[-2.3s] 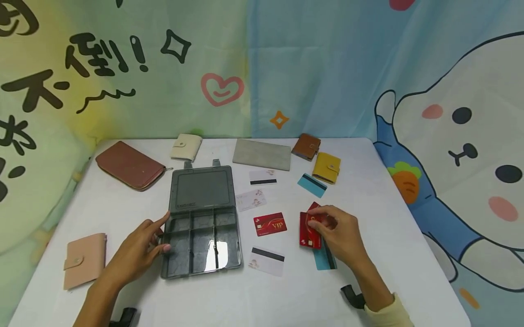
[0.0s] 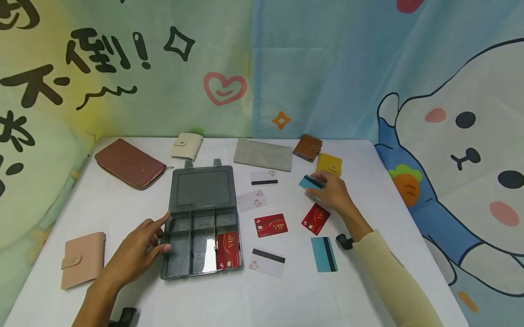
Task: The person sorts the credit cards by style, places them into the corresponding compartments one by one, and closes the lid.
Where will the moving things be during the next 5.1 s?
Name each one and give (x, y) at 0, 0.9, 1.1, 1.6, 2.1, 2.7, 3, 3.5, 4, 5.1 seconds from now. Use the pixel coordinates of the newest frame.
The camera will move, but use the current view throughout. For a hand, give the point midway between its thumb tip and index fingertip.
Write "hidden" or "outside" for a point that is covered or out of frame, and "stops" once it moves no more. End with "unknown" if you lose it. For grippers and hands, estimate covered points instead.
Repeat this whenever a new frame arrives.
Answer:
blue card with black stripe: (312, 184) (304, 192) (297, 190) (256, 215) (213, 244) (204, 252) stops
white floral card with black stripe: (264, 178) (264, 178) (264, 178) (264, 178) (264, 178) (264, 178) (264, 178) (263, 178) (264, 181) (226, 218)
right hand: (315, 182) (313, 186) (306, 181) (265, 204) (224, 230) (224, 227) (247, 194) (267, 176) (273, 180) (233, 204)

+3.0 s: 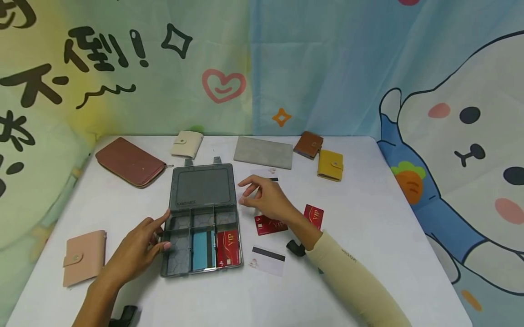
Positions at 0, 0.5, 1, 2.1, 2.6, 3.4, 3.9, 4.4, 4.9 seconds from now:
white floral card with black stripe: (265, 174) (263, 176) (264, 179) (225, 216) (188, 249) (178, 253) stops
right hand: (246, 192) (267, 174) (273, 178) (232, 202) (198, 235) (227, 226) (267, 248) (266, 261) (273, 246)

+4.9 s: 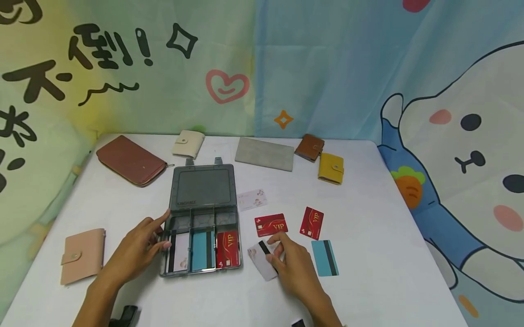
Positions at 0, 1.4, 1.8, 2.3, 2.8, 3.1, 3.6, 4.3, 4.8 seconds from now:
white floral card with black stripe: (264, 260) (178, 253) stops
white floral card: (251, 199) (251, 199) (251, 199) (251, 199) (249, 200) (250, 199) (255, 199) (242, 202) (197, 241)
right hand: (273, 248) (196, 231) (214, 218) (248, 197) (252, 199) (257, 197) (259, 196) (251, 187) (209, 222)

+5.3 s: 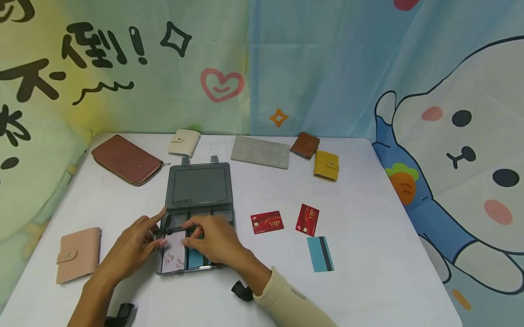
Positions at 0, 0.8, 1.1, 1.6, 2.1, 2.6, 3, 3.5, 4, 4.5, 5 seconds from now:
red VIP card: (267, 222) (267, 222) (266, 221) (266, 221) (268, 225) (257, 215) (242, 231) (224, 244) stops
right hand: (191, 232) (258, 212) (270, 219) (272, 221) (276, 218) (266, 204) (251, 218) (242, 229) (292, 208) (316, 209) (312, 214)

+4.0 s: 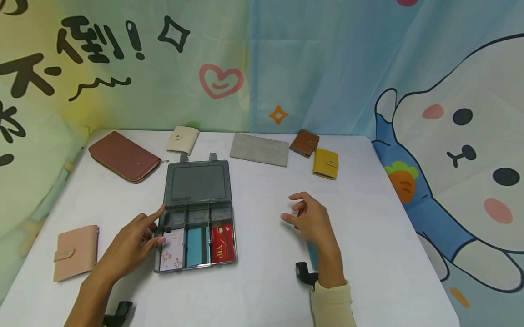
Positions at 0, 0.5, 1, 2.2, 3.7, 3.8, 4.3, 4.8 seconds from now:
red VIP card: (307, 217) (307, 218) (303, 220) (227, 238) (220, 245) stops
blue card with black stripe: (314, 255) (314, 255) (314, 255) (314, 255) (318, 255) (318, 255) (306, 253) (260, 243)
right hand: (291, 206) (315, 207) (311, 213) (236, 220) (322, 242) (323, 242) (311, 241) (267, 226)

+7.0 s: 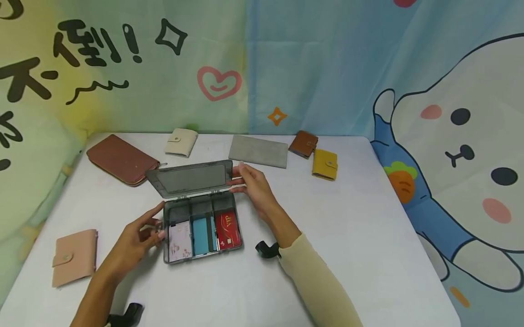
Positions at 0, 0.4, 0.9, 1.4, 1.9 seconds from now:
gray plastic compartment box with hinged lid: (199, 213) (202, 226) (202, 225) (201, 220) (202, 220)
left hand: (176, 216) (164, 209) (180, 218) (188, 225) (197, 230)
right hand: (242, 168) (240, 190) (224, 238) (224, 229) (224, 228)

